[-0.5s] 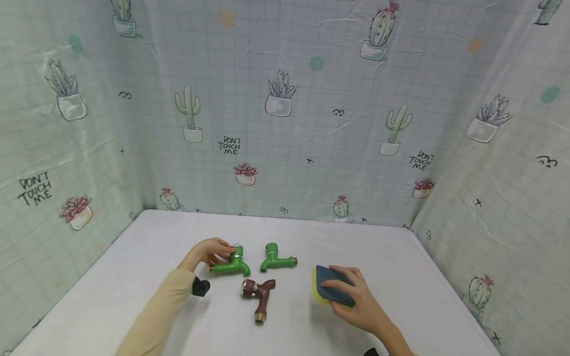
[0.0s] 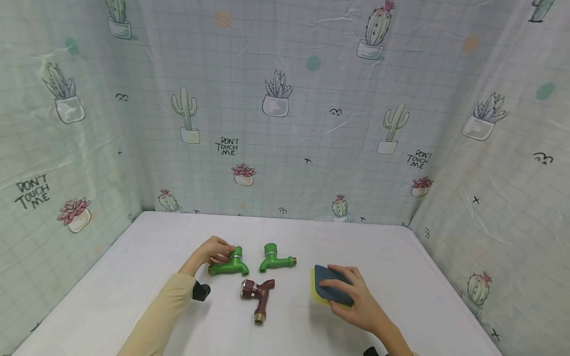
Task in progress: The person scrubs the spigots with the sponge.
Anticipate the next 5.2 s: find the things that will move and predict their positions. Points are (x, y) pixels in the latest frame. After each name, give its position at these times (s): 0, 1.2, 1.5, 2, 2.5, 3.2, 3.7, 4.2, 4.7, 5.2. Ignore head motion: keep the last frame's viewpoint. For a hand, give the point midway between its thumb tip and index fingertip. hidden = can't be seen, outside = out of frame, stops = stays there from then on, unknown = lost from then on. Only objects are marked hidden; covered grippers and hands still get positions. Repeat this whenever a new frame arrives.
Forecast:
green spigot: (273, 261) (273, 261) (273, 261) (278, 260) (279, 260) (290, 255) (292, 282) (294, 291) (291, 280) (280, 273)
blue and yellow sponge: (330, 286) (332, 288) (332, 288) (332, 288) (333, 288) (327, 272) (315, 274) (307, 275) (316, 272) (303, 277)
left hand: (229, 250) (263, 244) (276, 250) (276, 263) (278, 262) (287, 250) (286, 266) (284, 268) (270, 265) (277, 273)

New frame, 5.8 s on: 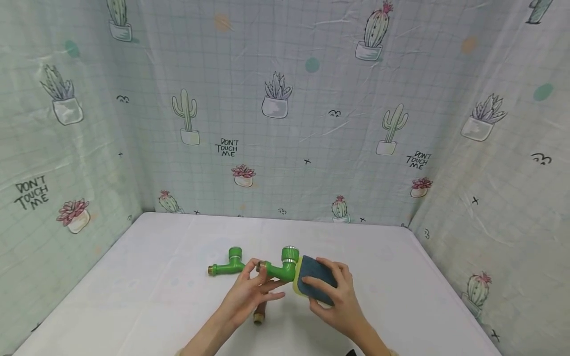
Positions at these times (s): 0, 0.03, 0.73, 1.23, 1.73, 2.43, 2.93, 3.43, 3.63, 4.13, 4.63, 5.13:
green spigot: (287, 271) (287, 271) (285, 275) (286, 271) (278, 274) (283, 269) (281, 281) (286, 273) (288, 269) (291, 286) (286, 279) (287, 284)
blue and yellow sponge: (315, 279) (314, 278) (311, 276) (310, 278) (297, 281) (323, 278) (304, 278) (328, 274) (329, 276) (320, 273) (310, 282) (311, 273)
left hand: (265, 267) (266, 268) (269, 275) (267, 270) (274, 277) (263, 272) (275, 280) (266, 275) (269, 272) (288, 292) (286, 283) (282, 274)
right hand: (304, 290) (303, 289) (300, 286) (301, 290) (287, 293) (313, 288) (295, 290) (318, 283) (320, 282) (309, 280) (300, 291) (298, 282)

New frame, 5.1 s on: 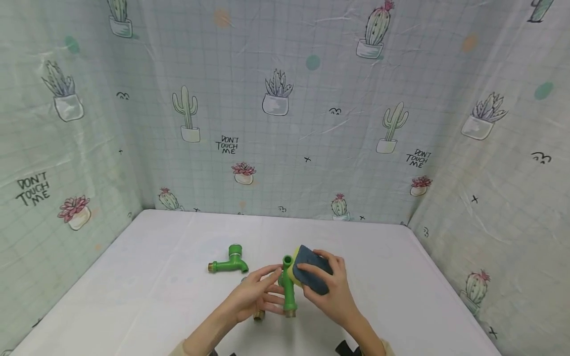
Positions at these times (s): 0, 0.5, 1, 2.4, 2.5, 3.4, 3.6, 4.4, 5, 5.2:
green spigot: (287, 281) (279, 274) (284, 283) (280, 269) (280, 269) (275, 267) (275, 267) (280, 281) stops
blue and yellow sponge: (311, 270) (301, 284) (305, 275) (298, 287) (298, 287) (295, 285) (295, 287) (301, 284) (311, 279) (301, 286)
left hand: (281, 271) (275, 259) (280, 267) (279, 261) (280, 263) (278, 265) (278, 264) (272, 260) (269, 261) (276, 265)
right hand: (298, 279) (288, 297) (290, 288) (281, 285) (281, 285) (278, 282) (277, 284) (284, 287) (295, 280) (286, 288)

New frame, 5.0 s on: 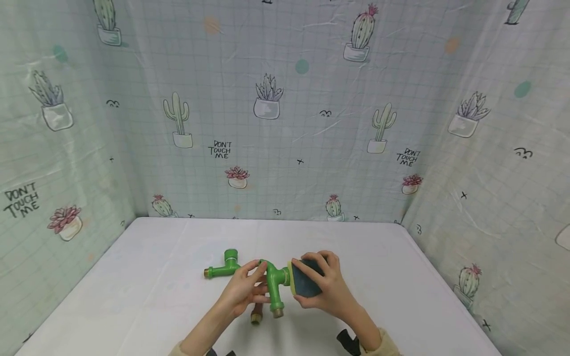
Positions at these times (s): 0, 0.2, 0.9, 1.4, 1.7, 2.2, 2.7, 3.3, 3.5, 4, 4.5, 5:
green spigot: (274, 279) (274, 283) (278, 280) (272, 270) (276, 279) (272, 293) (275, 289) (275, 284) (277, 287) (277, 288) (269, 270) (274, 281)
blue and yellow sponge: (306, 278) (296, 286) (308, 274) (293, 281) (298, 278) (294, 287) (299, 278) (301, 279) (298, 274) (298, 274) (297, 294) (292, 294)
left hand: (264, 262) (271, 266) (274, 270) (272, 270) (269, 274) (278, 282) (274, 278) (272, 273) (274, 278) (274, 280) (263, 267) (270, 273)
right hand: (290, 280) (281, 288) (291, 274) (276, 281) (282, 279) (278, 290) (281, 278) (282, 279) (282, 274) (284, 274) (284, 294) (277, 299)

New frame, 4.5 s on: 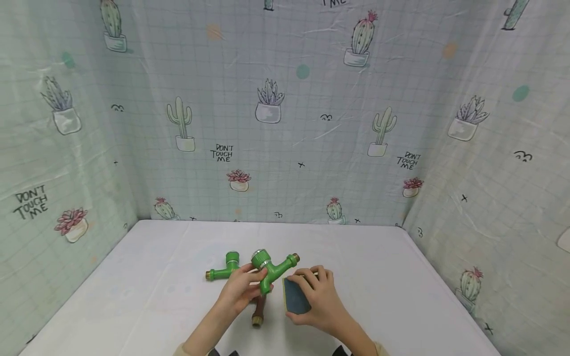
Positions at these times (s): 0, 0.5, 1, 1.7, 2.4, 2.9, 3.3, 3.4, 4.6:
green spigot: (271, 272) (275, 283) (278, 283) (278, 282) (281, 290) (277, 287) (276, 285) (275, 284) (290, 298)
blue and yellow sponge: (298, 296) (293, 295) (303, 288) (311, 284) (313, 281) (309, 275) (304, 263) (304, 261) (303, 269)
left hand: (265, 268) (272, 274) (272, 279) (272, 279) (281, 283) (281, 290) (279, 290) (278, 289) (288, 288)
right hand: (285, 296) (278, 300) (286, 295) (296, 289) (299, 282) (293, 275) (290, 263) (290, 260) (291, 268)

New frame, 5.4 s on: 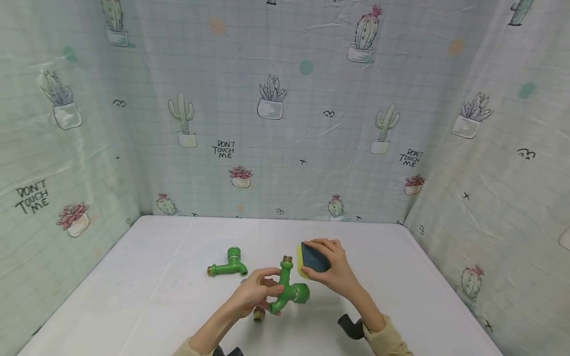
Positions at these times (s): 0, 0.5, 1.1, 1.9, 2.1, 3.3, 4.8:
green spigot: (289, 291) (285, 285) (280, 281) (284, 289) (279, 285) (287, 283) (276, 279)
blue and yellow sponge: (313, 259) (304, 268) (303, 290) (303, 271) (301, 278) (313, 284) (303, 278)
left hand: (286, 283) (285, 274) (279, 268) (281, 276) (278, 272) (282, 281) (279, 271)
right hand: (302, 258) (290, 269) (288, 292) (289, 270) (286, 278) (300, 288) (288, 277)

